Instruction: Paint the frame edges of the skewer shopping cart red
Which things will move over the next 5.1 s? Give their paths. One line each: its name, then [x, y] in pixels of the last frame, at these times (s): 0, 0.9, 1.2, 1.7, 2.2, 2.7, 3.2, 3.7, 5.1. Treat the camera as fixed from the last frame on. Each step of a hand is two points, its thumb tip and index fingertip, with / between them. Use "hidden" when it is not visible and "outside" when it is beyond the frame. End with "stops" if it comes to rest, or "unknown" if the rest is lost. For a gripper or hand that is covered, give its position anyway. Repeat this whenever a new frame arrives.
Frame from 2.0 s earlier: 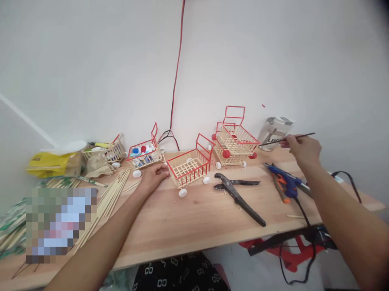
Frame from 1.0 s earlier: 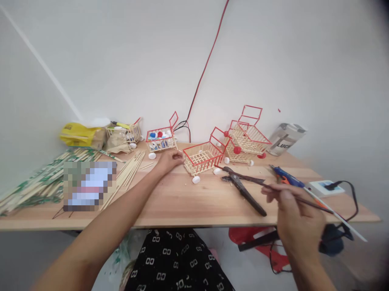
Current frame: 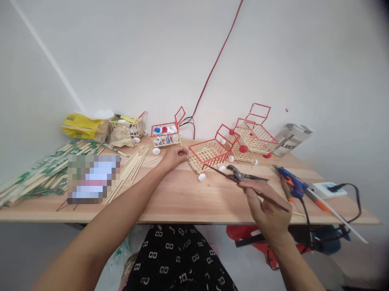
thin dark paintbrush: [248, 188] [246, 191] [247, 185] [246, 186] [248, 189] [263, 183] [258, 188] [253, 184] [246, 181]
skewer shopping cart with red trim and white wheels: [208, 155] [209, 155] [209, 155] [209, 155] [208, 154] [205, 147] stops
left hand: [190, 157]/[189, 156] [191, 158]/[189, 156] [190, 157]/[189, 156] [190, 157]/[189, 156] [190, 157]/[189, 156] [190, 155]/[189, 153] [196, 159]/[195, 161] stops
right hand: [248, 190]/[241, 187] [248, 193]/[242, 191] [247, 189]/[242, 185] [248, 190]/[242, 186] [249, 192]/[243, 188] [262, 188]/[258, 184] [259, 191]/[254, 188] [253, 187]/[248, 184] [246, 183]/[240, 180]

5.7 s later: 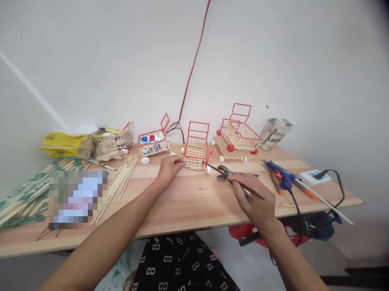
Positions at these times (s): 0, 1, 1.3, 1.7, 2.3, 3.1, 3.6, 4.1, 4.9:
thin dark paintbrush: [235, 181] [229, 183] [231, 180] [231, 181] [228, 181] [225, 188] [225, 188] [221, 186] [214, 183]
right hand: [236, 184]/[229, 180] [231, 188]/[225, 184] [231, 184]/[225, 180] [232, 185]/[225, 181] [228, 185]/[222, 181] [223, 188]/[217, 185] [223, 188]/[216, 185] [223, 190]/[216, 187] [218, 187]/[211, 185]

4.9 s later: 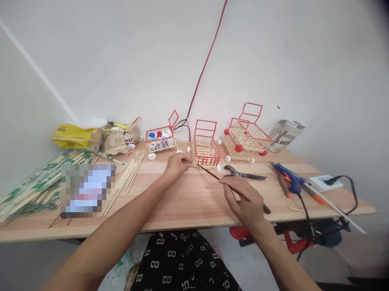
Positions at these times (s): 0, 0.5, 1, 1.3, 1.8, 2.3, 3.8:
thin dark paintbrush: [224, 183] [227, 182] [251, 193] [237, 189] [229, 183] [229, 184] [295, 205]
left hand: [189, 166]/[192, 165] [189, 166]/[191, 165] [193, 167]/[194, 164] [195, 169]/[194, 165] [193, 171]/[194, 167] [193, 171]/[194, 167] [196, 144]/[197, 142]
right hand: [228, 187]/[221, 184] [230, 186]/[224, 182] [250, 196]/[245, 192] [238, 193]/[232, 190] [231, 186]/[225, 183] [231, 188]/[224, 184] [295, 203]/[286, 202]

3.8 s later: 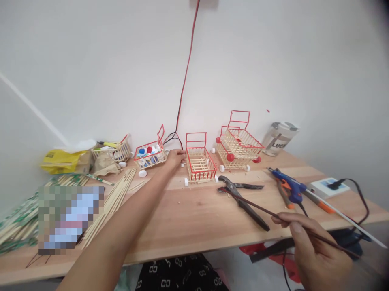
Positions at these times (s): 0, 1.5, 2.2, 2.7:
thin dark paintbrush: [291, 224] [300, 213] [245, 200] [230, 189]
skewer shopping cart with red trim and white wheels: [199, 163] [197, 155] [197, 160] [195, 160]
left hand: [187, 156]/[188, 154] [188, 160]/[186, 157] [187, 169]/[187, 164] [184, 168]/[187, 166]
right hand: [290, 222]/[281, 219] [305, 212]/[292, 210] [247, 203]/[240, 200] [232, 192]/[226, 189]

